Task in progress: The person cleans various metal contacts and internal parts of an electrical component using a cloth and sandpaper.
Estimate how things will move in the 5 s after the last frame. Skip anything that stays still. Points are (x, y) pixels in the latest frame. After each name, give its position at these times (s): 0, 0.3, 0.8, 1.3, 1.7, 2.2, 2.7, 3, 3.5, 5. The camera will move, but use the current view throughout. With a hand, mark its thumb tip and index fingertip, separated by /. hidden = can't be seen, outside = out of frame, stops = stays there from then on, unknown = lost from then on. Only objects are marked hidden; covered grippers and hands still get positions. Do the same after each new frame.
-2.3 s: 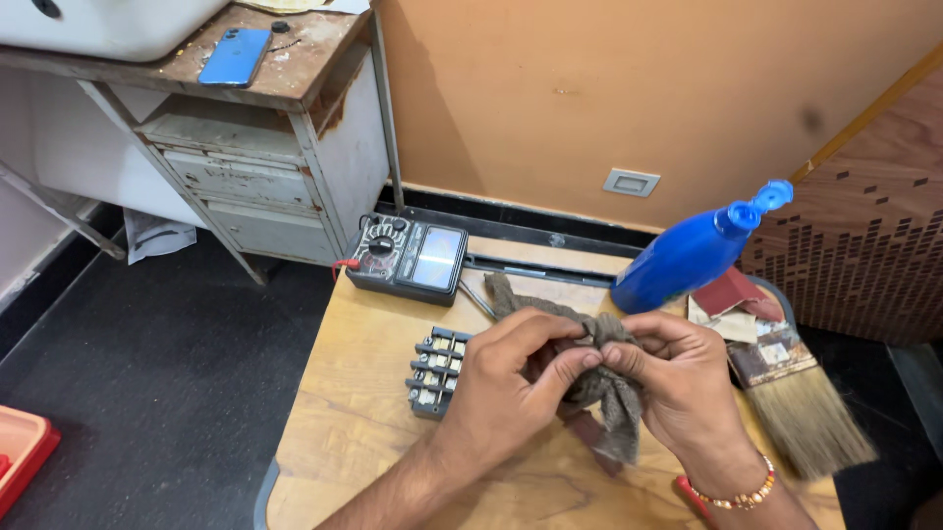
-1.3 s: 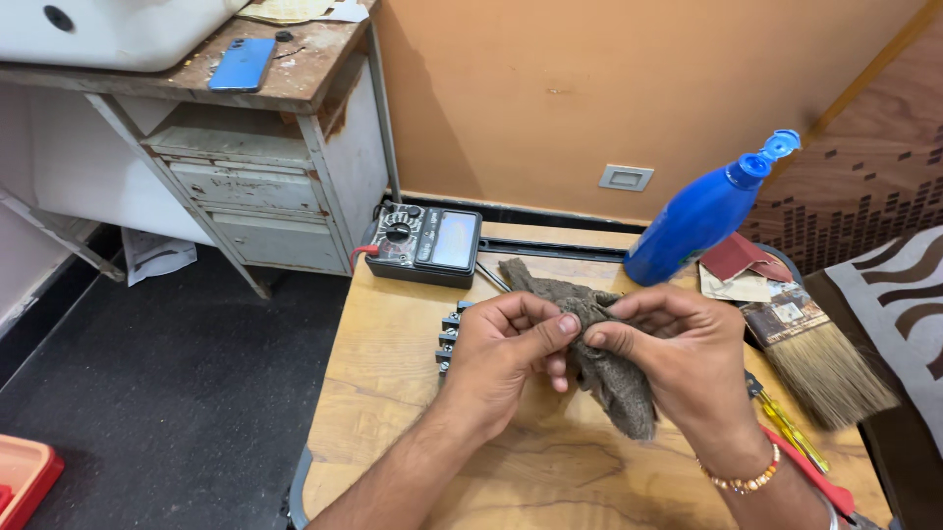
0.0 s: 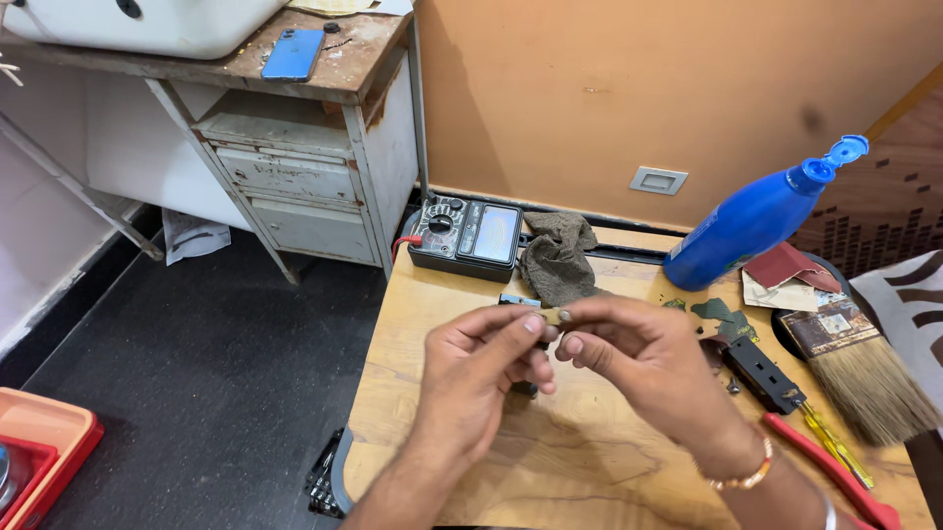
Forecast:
small brass contact strip: (551, 317) (589, 317) (552, 370) (541, 376) (534, 378) (534, 366) (534, 366) (534, 366) (534, 366) hidden
small metal screw: hidden (731, 385) (731, 385) (731, 385) (731, 385) (731, 385) (731, 385) (731, 385) (746, 383) (553, 368)
left hand: (528, 323)/(541, 316) (569, 370)/(568, 362) (516, 393)/(508, 280) (520, 400)/(510, 286) (523, 404)/(511, 290) (520, 400)/(509, 287) (515, 386)/(502, 281) (515, 390)/(501, 280) (526, 389)/(494, 273) (534, 397)/(501, 301)
right hand: (575, 346)/(561, 323) (611, 320)/(594, 314) (575, 366)/(580, 356) (566, 370)/(600, 357) (556, 367)/(604, 356) (574, 371)/(604, 377) (775, 381)/(797, 373) (732, 397)/(746, 383) (749, 395)/(790, 381) (570, 371)/(612, 384)

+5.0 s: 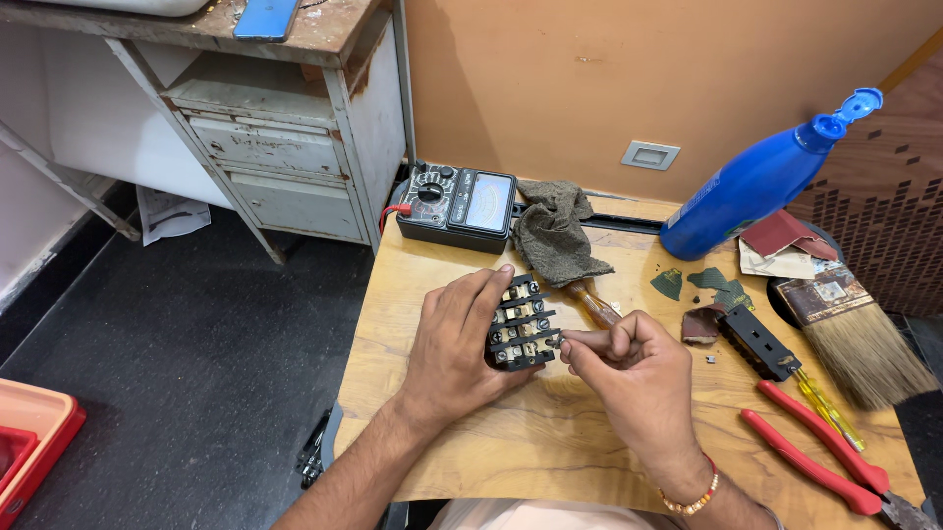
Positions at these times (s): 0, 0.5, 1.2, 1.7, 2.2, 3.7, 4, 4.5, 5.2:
black electrical contactor block: (522, 324) (521, 324) (514, 320) (508, 313) (512, 302) (515, 313) stops
small metal screw: (557, 340) (553, 341) (544, 340) (536, 330) (539, 323) hidden hidden hidden hidden
amber-handled screwdriver: (601, 311) (601, 311) (601, 311) hidden hidden (645, 242) (632, 252) (635, 253) (640, 250)
left hand: (538, 369)/(505, 271) (536, 369)/(506, 272) (534, 371)/(501, 270) (532, 370)/(491, 262) (530, 358)/(531, 320) (534, 359)/(531, 317) (534, 360)/(534, 322) stops
right hand: (574, 343)/(616, 355) (574, 340)/(615, 344) (557, 339)/(601, 347) (550, 329)/(560, 325) (546, 327)/(581, 315) (740, 177)/(775, 129) (706, 190)/(735, 144) (713, 190)/(746, 155) (725, 185)/(757, 151)

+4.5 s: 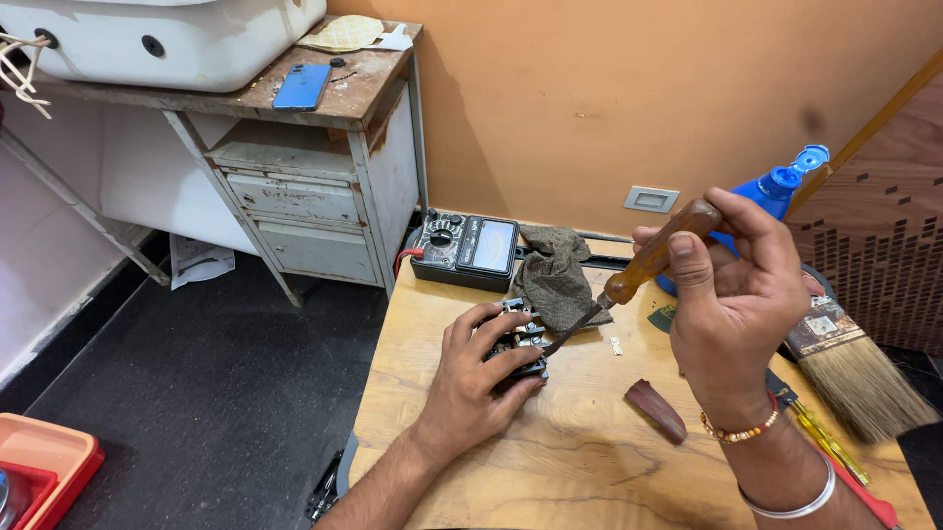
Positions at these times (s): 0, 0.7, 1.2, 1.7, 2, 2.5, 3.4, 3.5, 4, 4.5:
black electrical contactor block: (520, 343) (521, 344) (520, 345) (526, 350) (531, 360) stops
amber-handled screwdriver: (620, 289) (626, 286) (595, 290) (564, 268) (568, 281) (570, 287) (542, 293) (555, 300) (566, 289) (568, 284)
left hand: (539, 389)/(535, 354) (539, 391)/(535, 357) (541, 390)/(535, 357) (563, 358)/(543, 332) (558, 351)/(552, 337) (552, 345)/(560, 338) (547, 337)/(546, 336) (549, 341)/(548, 343) (554, 346)/(560, 348) (550, 346)/(554, 342)
right hand: (682, 235)/(708, 205) (693, 231)/(719, 201) (601, 283)/(640, 204) (534, 280)/(562, 235) (561, 306)/(548, 263) (558, 323)/(530, 280) (553, 328)/(545, 269) (545, 335)/(525, 296) (549, 328)/(550, 287) (551, 324)/(548, 289)

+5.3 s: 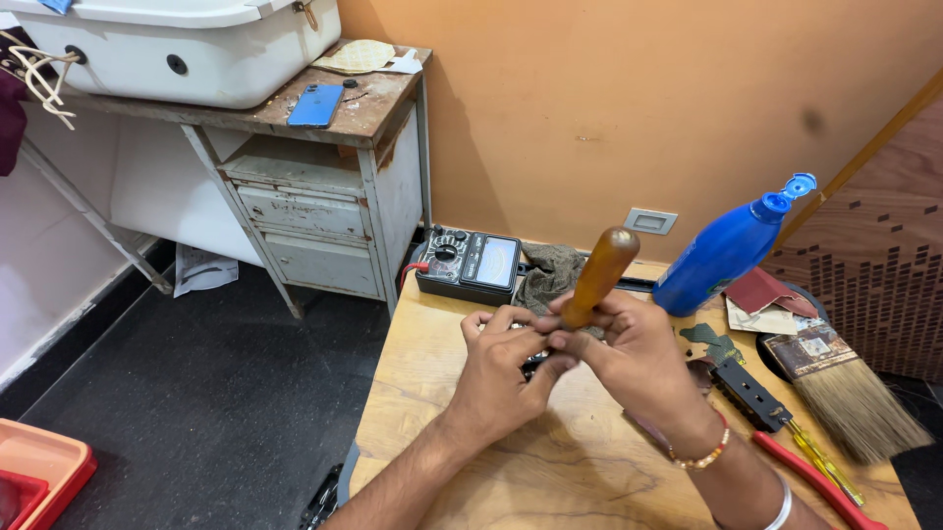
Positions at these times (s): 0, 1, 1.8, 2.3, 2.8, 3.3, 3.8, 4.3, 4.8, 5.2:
black electrical contactor block: (529, 358) (525, 353) (528, 350) (523, 355) (514, 348) (513, 332) (529, 353) stops
amber-handled screwdriver: (582, 302) (580, 305) (579, 306) (572, 304) (584, 310) (562, 280) (571, 279) (566, 290) (697, 278) (666, 388)
left hand: (566, 365)/(563, 352) (559, 355)/(565, 346) (555, 357)/(569, 351) (560, 355)/(561, 361) (563, 366)/(557, 370) (553, 348)/(546, 361) (557, 366)/(539, 321) (554, 365)/(537, 323) (558, 379)/(530, 319) (555, 383)/(532, 315)
right hand: (555, 335)/(553, 307) (561, 336)/(551, 303) (555, 340)/(554, 294) (554, 332)/(555, 317) (652, 239)/(569, 266) (572, 209)/(562, 265) (581, 209)/(586, 281) (587, 221)/(566, 285) (748, 223)/(688, 249) (628, 361)/(648, 344)

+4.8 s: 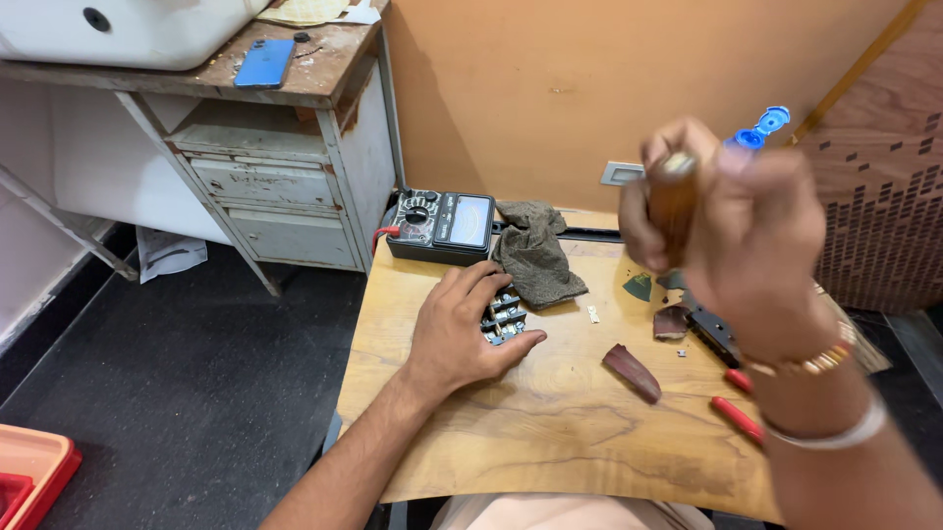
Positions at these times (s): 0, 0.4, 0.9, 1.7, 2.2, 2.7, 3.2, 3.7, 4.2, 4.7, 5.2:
black electrical contactor block: (501, 315) (503, 316) (496, 310) (505, 294) (501, 293) (496, 293) (496, 293) (503, 308) (481, 295) (472, 302) (461, 302)
amber-handled screwdriver: (673, 221) (646, 340) (657, 359) stops
blue plastic oil bottle: (722, 169) (722, 169) (722, 169) (645, 259) (601, 260) (598, 254) (601, 254) (643, 206) (675, 177) (673, 194) (672, 196)
left hand: (537, 338)/(506, 279) (535, 342)/(508, 275) (521, 352)/(473, 253) (540, 329)/(483, 251) (536, 322)/(467, 250) (530, 324)/(465, 249) (529, 326)/(465, 253) (508, 332)/(499, 259) (443, 284)/(496, 262) (418, 288)/(486, 261) (400, 282)/(460, 266)
right hand: (726, 157)/(664, 191) (607, 316)/(626, 297) (695, 229)/(768, 184) (636, 302)/(641, 218) (622, 298)/(593, 235) (645, 289)/(588, 239) (650, 300)/(589, 235) (641, 259)/(676, 156) (652, 207)/(699, 144) (654, 238)/(692, 169) (790, 272)/(792, 260)

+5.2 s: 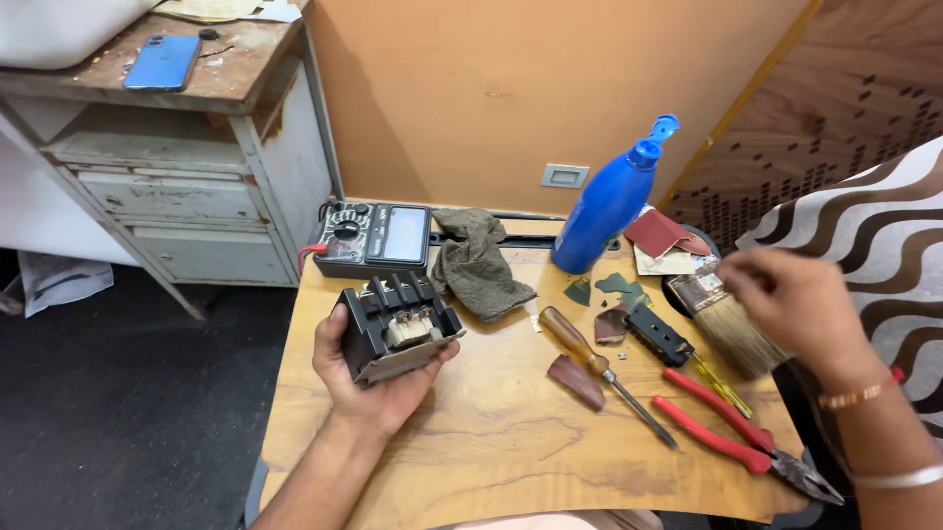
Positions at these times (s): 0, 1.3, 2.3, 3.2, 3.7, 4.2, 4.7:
grey-brown cloth rag: (477, 264) (467, 272) (428, 274) (466, 292) (474, 285) stops
black electrical contactor block: (399, 325) (420, 329) (433, 363) (439, 358) (435, 357) (441, 361) (424, 346)
left hand: (330, 309)/(397, 286) (389, 311)/(431, 290) (425, 355)/(431, 300) (478, 396)/(418, 304) (473, 384)/(400, 306) (468, 396)/(422, 311) (461, 390)/(397, 291)
right hand: (718, 273)/(719, 261) (501, 302)/(485, 297) (479, 380)/(433, 310) (513, 370)/(486, 366) (520, 349)/(509, 336) (493, 366)/(487, 349) (493, 339)/(490, 313)

